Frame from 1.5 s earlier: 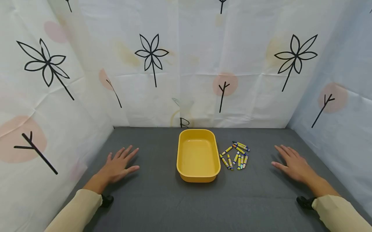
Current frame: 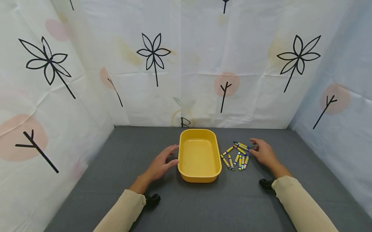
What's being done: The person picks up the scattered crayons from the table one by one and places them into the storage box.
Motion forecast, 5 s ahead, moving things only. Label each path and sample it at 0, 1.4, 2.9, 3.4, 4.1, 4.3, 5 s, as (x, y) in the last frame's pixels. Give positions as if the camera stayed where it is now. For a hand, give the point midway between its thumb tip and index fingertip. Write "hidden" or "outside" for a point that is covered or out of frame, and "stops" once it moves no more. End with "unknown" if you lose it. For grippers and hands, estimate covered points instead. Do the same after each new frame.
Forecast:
yellow-wrapped crayon with pale tip: (244, 148) (244, 147) (209, 133) (202, 138) (197, 144) stops
right hand: (250, 146) (248, 148) (211, 135) (206, 138) (200, 143) (201, 144) (199, 139)

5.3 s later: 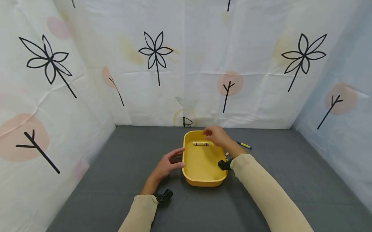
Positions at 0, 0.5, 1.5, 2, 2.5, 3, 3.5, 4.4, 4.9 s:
yellow-wrapped crayon with yellow tip: (232, 150) (232, 150) (230, 151) (231, 143) (216, 131) (204, 135) (198, 143) (197, 147) (200, 148)
right hand: (204, 137) (220, 134) (230, 151) (232, 144) (218, 134) (206, 136) (199, 144) (200, 148) (202, 141)

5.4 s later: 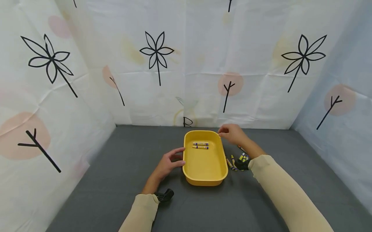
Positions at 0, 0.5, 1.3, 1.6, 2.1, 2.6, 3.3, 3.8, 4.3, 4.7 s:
yellow-wrapped crayon with orange tip: hidden hidden (243, 148) (243, 148) (238, 140) (225, 132) (209, 135) (203, 141) (200, 148) (201, 150)
right hand: (218, 135) (234, 142) (244, 150) (245, 149) (240, 141) (226, 133) (209, 136) (203, 143) (200, 149) (200, 146)

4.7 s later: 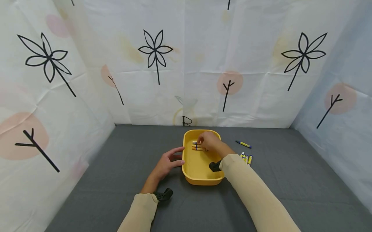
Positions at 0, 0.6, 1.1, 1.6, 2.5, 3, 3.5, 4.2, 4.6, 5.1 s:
yellow-wrapped crayon with dark gray tip: (244, 144) (244, 144) (244, 144) (244, 144) (238, 138) (220, 131) (206, 134) (197, 145) (198, 150) (201, 153)
right hand: (199, 145) (213, 130) (230, 134) (241, 140) (237, 138) (219, 132) (206, 135) (197, 147) (198, 151) (198, 148)

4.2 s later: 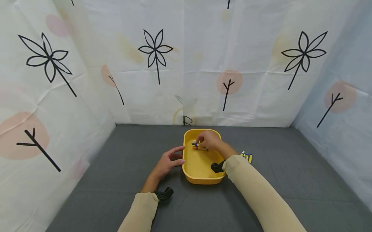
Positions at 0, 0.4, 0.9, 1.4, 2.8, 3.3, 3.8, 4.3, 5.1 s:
yellow-wrapped crayon with dark gray tip: (198, 144) (198, 149) (201, 152) stops
yellow-wrapped crayon with peach tip: (251, 159) (251, 159) (251, 159) (251, 159) (251, 159) (252, 159) (253, 158) (250, 147) (231, 139)
right hand: (197, 146) (198, 151) (198, 147) (203, 141) (243, 154) (250, 160) (255, 160) (250, 148) (230, 141)

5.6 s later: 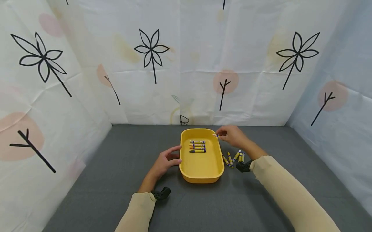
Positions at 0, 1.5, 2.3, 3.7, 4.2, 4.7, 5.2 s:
yellow-wrapped crayon with peach tip: (217, 135) (195, 150) (197, 153) stops
yellow-wrapped crayon with white tip: (237, 155) (237, 155) (237, 155) (237, 155) (237, 155) (235, 155) (233, 147)
right hand: (217, 137) (194, 150) (195, 148) (227, 148) (233, 156) (234, 155) (233, 148)

